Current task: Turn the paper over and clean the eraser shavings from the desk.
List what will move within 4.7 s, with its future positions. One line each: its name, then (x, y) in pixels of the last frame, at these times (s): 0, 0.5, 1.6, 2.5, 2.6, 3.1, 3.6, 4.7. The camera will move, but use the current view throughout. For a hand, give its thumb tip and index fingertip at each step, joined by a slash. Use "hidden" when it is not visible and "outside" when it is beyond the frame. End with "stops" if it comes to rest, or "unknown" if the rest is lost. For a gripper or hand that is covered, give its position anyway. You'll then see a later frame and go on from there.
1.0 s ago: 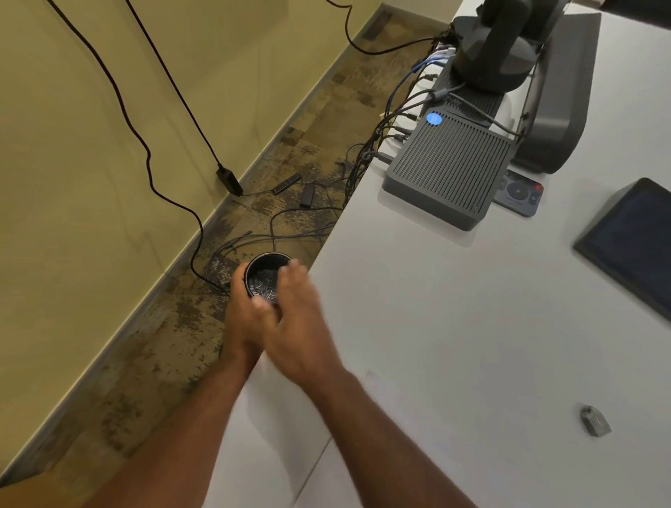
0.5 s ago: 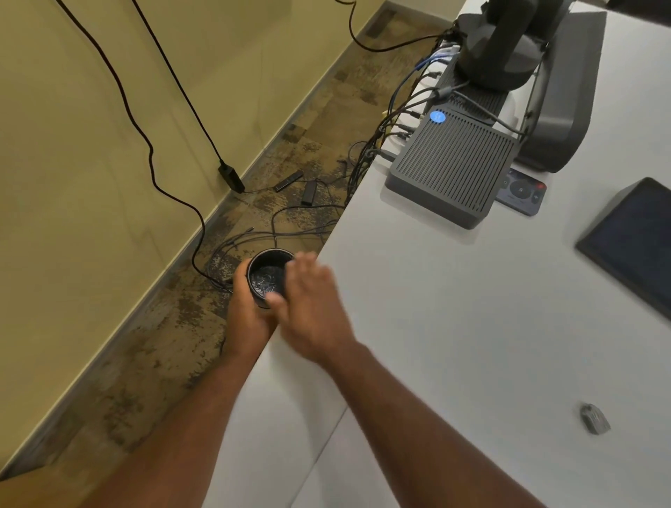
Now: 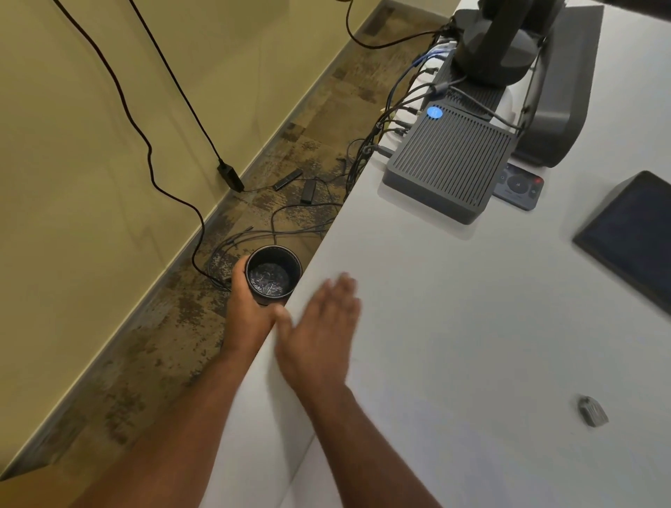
black mesh cup with white label: (273, 274) (272, 273) (338, 253) stops
white sheet of paper: (425, 456) (425, 456) (417, 451) (406, 464) (416, 465) (464, 416) (454, 386) (446, 376)
small gray eraser: (592, 411) (592, 411) (592, 411) (592, 411) (592, 411) (592, 411) (592, 411) (551, 390)
left hand: (296, 298)/(255, 257) (296, 288)/(254, 257) (369, 273)/(313, 230) outside/(356, 481) outside (423, 486)/(409, 433) (415, 456)/(395, 402) (420, 458)/(399, 396)
right hand: (280, 304)/(324, 278) (252, 304)/(295, 273) (371, 381)/(372, 336) outside/(410, 493) outside/(417, 496) (462, 480)/(464, 409) (510, 498)/(509, 448) (550, 441)/(568, 409)

